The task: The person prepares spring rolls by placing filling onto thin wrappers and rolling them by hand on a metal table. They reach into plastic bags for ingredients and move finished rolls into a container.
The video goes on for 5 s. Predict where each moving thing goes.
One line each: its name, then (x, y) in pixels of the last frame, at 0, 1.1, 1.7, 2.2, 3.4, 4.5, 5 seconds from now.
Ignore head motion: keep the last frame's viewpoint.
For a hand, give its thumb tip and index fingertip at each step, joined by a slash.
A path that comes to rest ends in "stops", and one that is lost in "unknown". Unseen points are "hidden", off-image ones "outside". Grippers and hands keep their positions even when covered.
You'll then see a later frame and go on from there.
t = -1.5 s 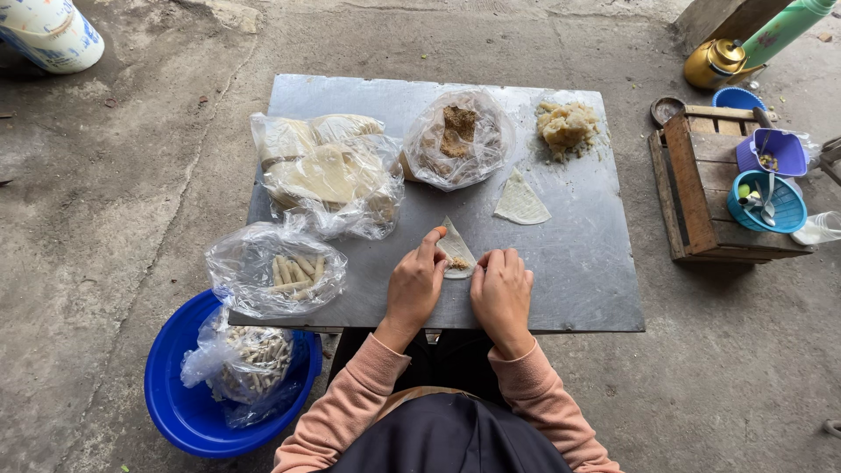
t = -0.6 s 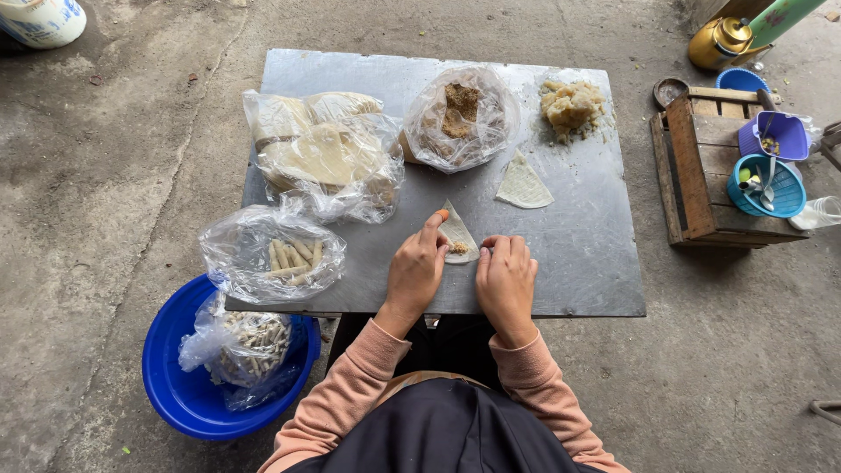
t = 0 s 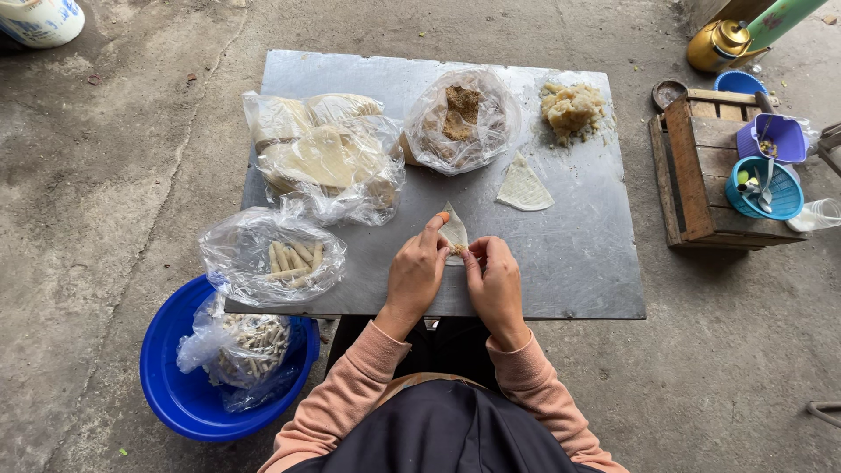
triangular spring roll wrapper with filling: (455, 238) (453, 233) (452, 228) (446, 227) (448, 224) (447, 227) (449, 217)
left hand: (448, 249)/(442, 214) (432, 258)/(446, 225) (447, 251)/(444, 224) (442, 243)/(443, 212) (445, 237)/(438, 212) (444, 234)/(445, 214) (446, 217)/(419, 180)
right hand: (464, 251)/(472, 247) (456, 255)/(452, 246) (455, 250)/(454, 247) (450, 245)/(461, 236) (456, 236)/(460, 233) (454, 236)/(456, 229) (453, 214)/(472, 201)

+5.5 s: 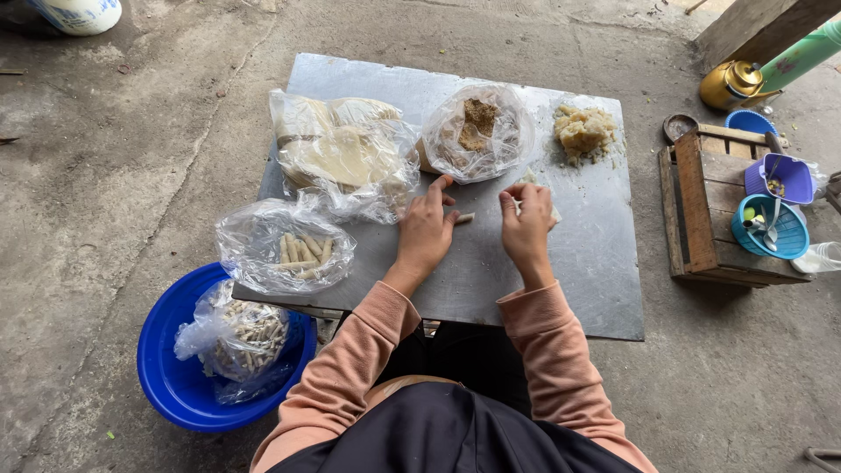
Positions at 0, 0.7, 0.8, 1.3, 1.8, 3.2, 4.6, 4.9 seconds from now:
triangular spring roll wrapper with filling: (461, 218) (297, 256) (293, 262) hidden hidden hidden hidden hidden
triangular spring roll wrapper: (536, 201) (539, 178) (545, 171) (471, 218) (473, 232) stops
left hand: (456, 214)/(443, 178) (302, 265)/(267, 221) (300, 267)/(263, 226) (425, 256)/(415, 220) (455, 231)/(453, 200) (447, 238)/(436, 208) (450, 242)/(441, 208) (450, 239)/(442, 204)
right hand: (501, 193)/(503, 195) (559, 169)/(558, 169) (565, 160)/(565, 161) (459, 239)/(467, 223) (501, 134)/(497, 128) (533, 221)/(520, 219) (498, 146)/(522, 116) (495, 240)/(499, 228)

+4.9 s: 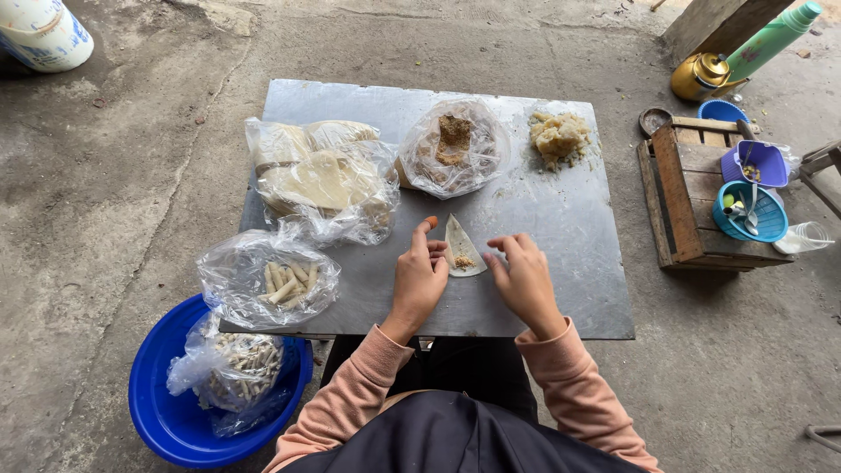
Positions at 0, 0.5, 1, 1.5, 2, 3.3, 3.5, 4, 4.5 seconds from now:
triangular spring roll wrapper: (461, 252) (455, 249) (456, 244) (458, 246) (459, 242) (458, 235) (459, 243) (461, 236) (460, 236)
left hand: (443, 256)/(432, 221) (448, 259)/(430, 222) (437, 267)/(452, 234) (433, 267)/(447, 233) (451, 255)/(452, 231) (454, 247)/(444, 213) (453, 257)/(455, 223) (455, 238)/(446, 212) (454, 238)/(443, 212)
right hand: (488, 254)/(491, 242) (465, 261)/(468, 254) (461, 267)/(452, 257) (458, 266)/(456, 261) (452, 271)/(454, 257) (455, 250)/(467, 245) (463, 257)/(467, 249) (461, 246)/(469, 243) (460, 242)/(468, 238)

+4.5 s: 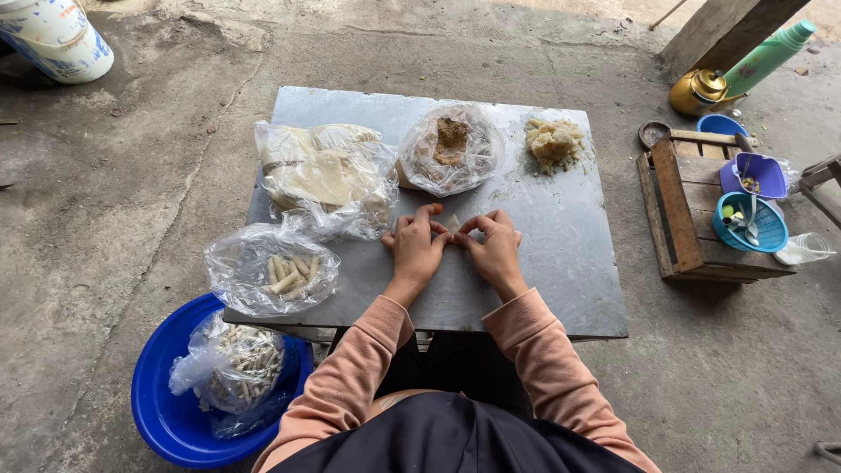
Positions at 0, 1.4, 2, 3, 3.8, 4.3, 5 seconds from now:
triangular spring roll wrapper: (453, 230) (448, 229) (443, 248) (461, 249) (463, 255) (461, 259) (459, 262)
left hand: (449, 235)/(439, 209) (440, 233)/(435, 199) (429, 243)/(412, 214) (462, 257)/(427, 210) (465, 263)/(422, 214) (459, 265)/(419, 219) (456, 266)/(414, 225)
right hand: (455, 239)/(462, 234) (470, 235)/(451, 224) (437, 260)/(437, 241) (553, 186)/(535, 176) (495, 266)/(474, 246) (498, 264)/(479, 252) (499, 269)/(479, 266)

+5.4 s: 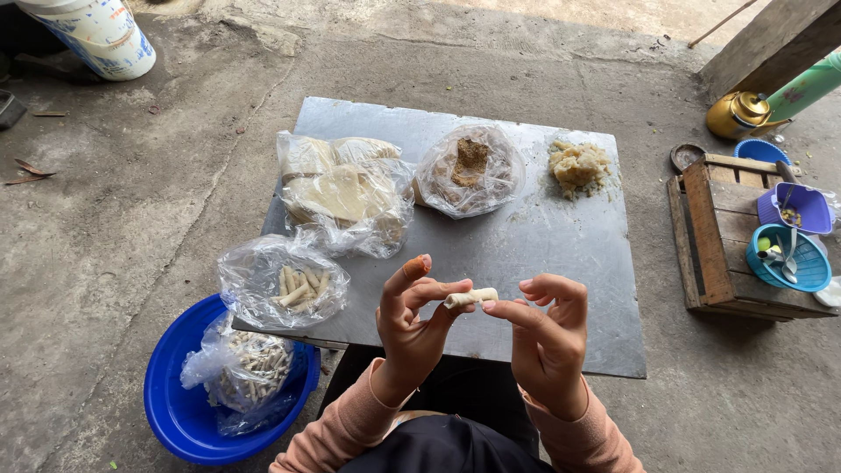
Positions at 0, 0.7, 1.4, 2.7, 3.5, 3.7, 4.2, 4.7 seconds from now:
small clear plastic bag of finished rolls: (284, 282) (284, 282) (284, 282) (291, 274) (264, 294) stops
left hand: (466, 299)/(427, 258) (468, 301)/(436, 268) (466, 300)/(425, 269) (285, 285)/(220, 271) (239, 263)/(169, 254) (297, 254)/(299, 211) (307, 294)/(327, 242) outside
right hand: (514, 303)/(489, 305) (514, 298)/(491, 299) (509, 303)/(482, 298) (538, 333)/(532, 328) (519, 378)/(511, 374) (518, 387)/(510, 383) (518, 396)/(513, 393) (490, 407)/(483, 401)

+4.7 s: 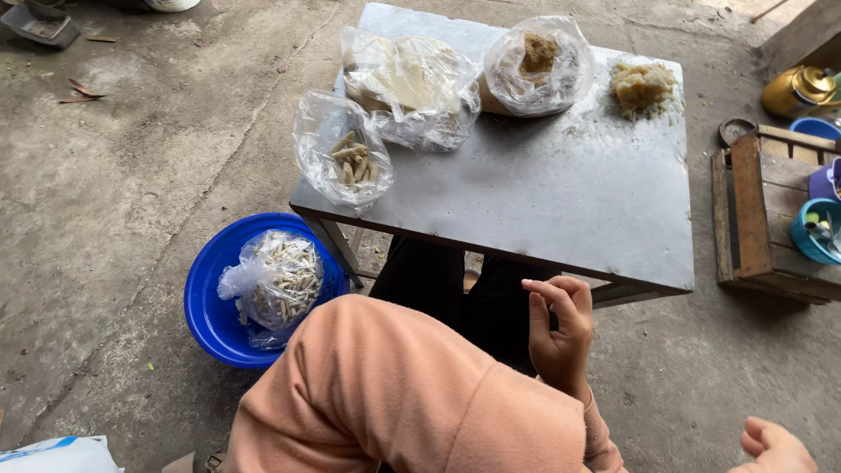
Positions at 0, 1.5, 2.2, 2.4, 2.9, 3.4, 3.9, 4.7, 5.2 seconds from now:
clear plastic bag with a thin stack of wrappers: (422, 91) (422, 91) (422, 91) (422, 91) (422, 91) (422, 91) (499, 175) (495, 263) (507, 288)
left hand: (660, 408)/(685, 390) (371, 348)/(534, 235) (215, 198)/(186, 203) (292, 243)/(272, 241) (290, 277)/(263, 276) (483, 189)/(488, 107) (485, 176)/(487, 141) (484, 295)/(492, 253) (444, 278)/(439, 243)
right hand: (532, 292)/(527, 283) (525, 295)/(522, 284) (608, 311)/(603, 309) (666, 321)/(662, 315) (658, 304)/(663, 299) (571, 290)/(576, 283) (529, 280)/(544, 260) (521, 310)/(555, 268) (602, 313)/(630, 286)

